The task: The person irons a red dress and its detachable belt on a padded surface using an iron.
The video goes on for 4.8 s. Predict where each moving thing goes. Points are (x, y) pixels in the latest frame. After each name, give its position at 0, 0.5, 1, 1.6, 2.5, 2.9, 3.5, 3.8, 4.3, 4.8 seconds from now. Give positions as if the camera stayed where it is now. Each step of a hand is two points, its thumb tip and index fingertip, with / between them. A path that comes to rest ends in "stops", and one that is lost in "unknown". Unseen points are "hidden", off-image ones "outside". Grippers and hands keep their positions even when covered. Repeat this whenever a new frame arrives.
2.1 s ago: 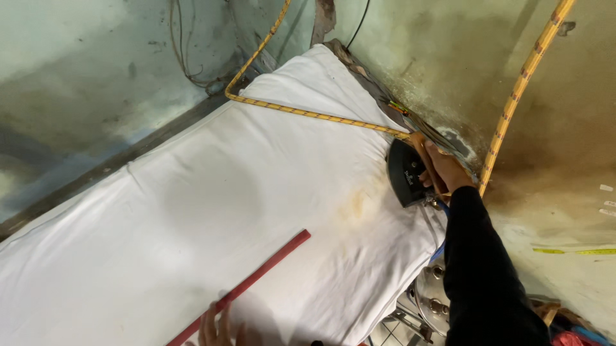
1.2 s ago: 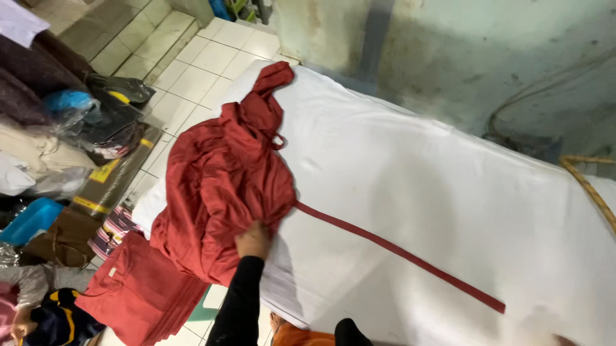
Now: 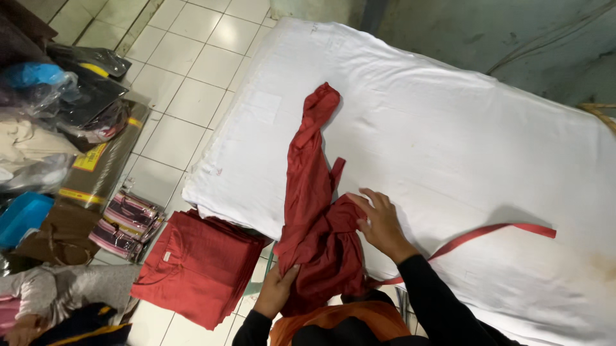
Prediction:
red long-sleeved dress: (316, 231) (253, 241) (349, 187) (348, 189) (392, 175) (383, 115) (381, 153) (393, 150) (389, 162) (407, 147)
left hand: (298, 269)/(301, 260) (87, 241)/(112, 248) (359, 199)/(342, 174) (381, 189)/(381, 174) (326, 124)/(323, 114) unknown
right hand: (358, 232)/(348, 204) (507, 232)/(504, 240) (548, 271)/(550, 257) (590, 284)/(584, 293) outside outside (575, 240)/(583, 229) (596, 258)/(615, 247) (570, 238)/(574, 245) (575, 226)/(581, 220)

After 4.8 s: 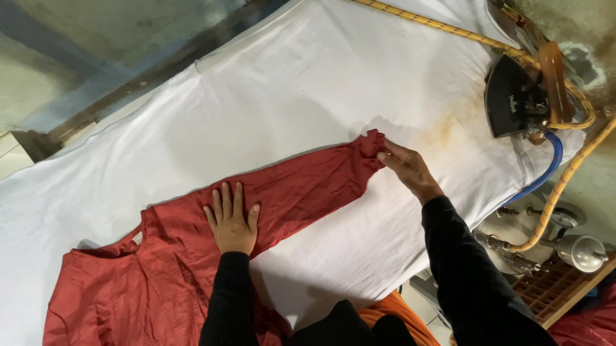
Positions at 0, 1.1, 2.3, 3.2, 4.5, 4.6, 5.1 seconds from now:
black steam iron with wooden handle: (523, 96) (523, 96) (523, 96) (523, 96) (523, 96) (523, 96) (508, 96)
red long-sleeved dress: (178, 279) (199, 257) (152, 321) stops
left hand: (255, 209)/(240, 191) (370, 197)/(362, 158) (286, 230)/(259, 204) (382, 170)/(381, 148) (393, 182)/(387, 141) stops
right hand: (379, 159)/(380, 142) (405, 142)/(408, 135) (370, 157)/(386, 124) (376, 164)/(386, 126) (442, 141)/(449, 115) (509, 113)/(532, 90) (523, 101)/(533, 89)

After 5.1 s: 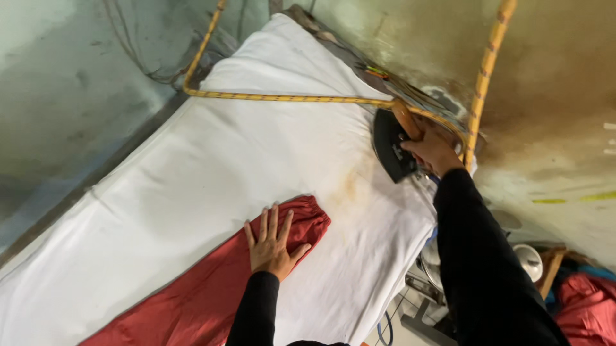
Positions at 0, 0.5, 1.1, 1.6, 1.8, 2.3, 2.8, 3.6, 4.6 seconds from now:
black steam iron with wooden handle: (400, 142) (343, 225) (259, 252) (139, 304) (138, 312) (270, 313) (188, 334) (322, 214) (362, 189)
left hand: (310, 253)/(291, 217) (291, 250)/(274, 217) (117, 339)/(104, 344) outside outside outside outside outside (359, 205)/(373, 171)
right hand: (401, 154)/(407, 140) (346, 237)/(336, 221) (256, 272)/(239, 264) (119, 330)/(108, 324) (121, 335)/(113, 329) (274, 344)/(262, 329) outside/(190, 337) (337, 215)/(340, 208) (373, 174)/(379, 166)

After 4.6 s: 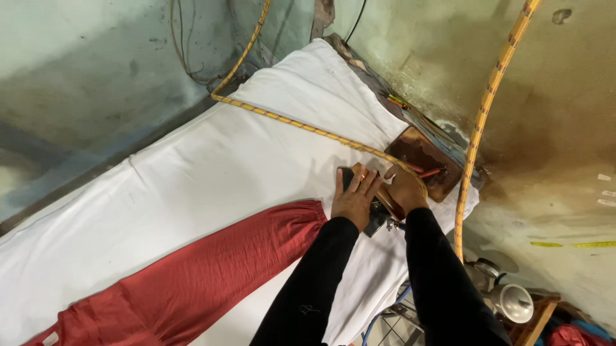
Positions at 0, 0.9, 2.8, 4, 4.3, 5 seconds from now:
red long-sleeved dress: (154, 308) outside outside outside outside outside
left hand: (366, 212)/(383, 182) outside outside outside outside outside
right hand: (382, 188)/(389, 182) (292, 299)/(288, 299) (265, 266)/(266, 252) (320, 283)/(328, 278) (325, 283)/(331, 276) (327, 278)/(327, 284)

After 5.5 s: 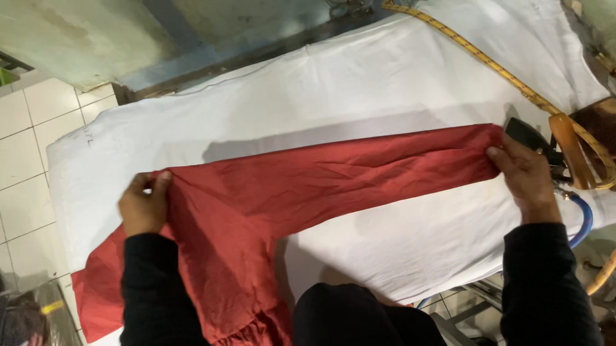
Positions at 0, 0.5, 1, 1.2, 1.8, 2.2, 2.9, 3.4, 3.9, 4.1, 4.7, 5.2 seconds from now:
black steam iron with wooden handle: (547, 152) (547, 152) (547, 152) (547, 152) (547, 152) (547, 152) (547, 152) (547, 152) (547, 152) (536, 153) (467, 166) (367, 171)
red long-sleeved dress: (212, 250) (232, 246) (212, 234) (213, 227) (210, 252) stops
left hand: (165, 180)/(159, 190) (245, 176)/(241, 174) (330, 205)/(313, 165) (327, 188)/(323, 170) (409, 201)/(411, 161) (406, 202)/(409, 162) (335, 205)/(316, 174) (419, 177)/(418, 153) (431, 182)/(425, 150) (431, 180)/(425, 148) (416, 164)/(414, 138) (247, 178)/(241, 176)
right hand: (492, 157)/(499, 140) (450, 160)/(457, 159) (457, 157)/(462, 153) (456, 155)/(461, 150) (468, 157)/(475, 148) (430, 166)/(441, 144) (419, 170)/(443, 142) (417, 177)/(443, 141) (542, 167)/(583, 139) (538, 165)/(566, 145) (489, 174)/(485, 159) (385, 176)/(371, 166)

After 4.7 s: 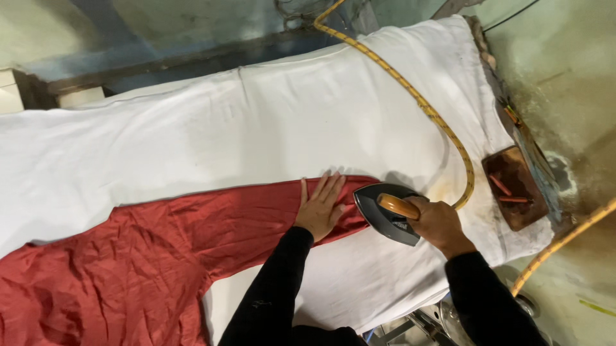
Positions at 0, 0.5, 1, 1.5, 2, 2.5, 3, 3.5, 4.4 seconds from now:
black steam iron with wooden handle: (391, 211) (294, 214) (163, 200) (248, 260) (399, 200) (447, 193) (367, 212) (287, 179) (473, 188)
red long-sleeved dress: (120, 284) (120, 284) (120, 284) (120, 284) (120, 284) (120, 284) (120, 284) (120, 284) (116, 316)
left hand: (341, 210)/(341, 182) (157, 218)/(150, 215) (150, 265)/(143, 251) (184, 256)/(169, 236) (202, 255)/(176, 236) (285, 273)/(270, 249) (247, 284)/(226, 263) (258, 312)/(239, 293) (229, 315)/(221, 298)
right hand: (410, 221)/(407, 205) (311, 221)/(298, 209) (171, 201)/(170, 194) (258, 271)/(253, 254) (416, 204)/(418, 201) (453, 191)/(494, 164) (389, 214)/(373, 183) (308, 182)/(285, 145) (413, 198)/(429, 170)

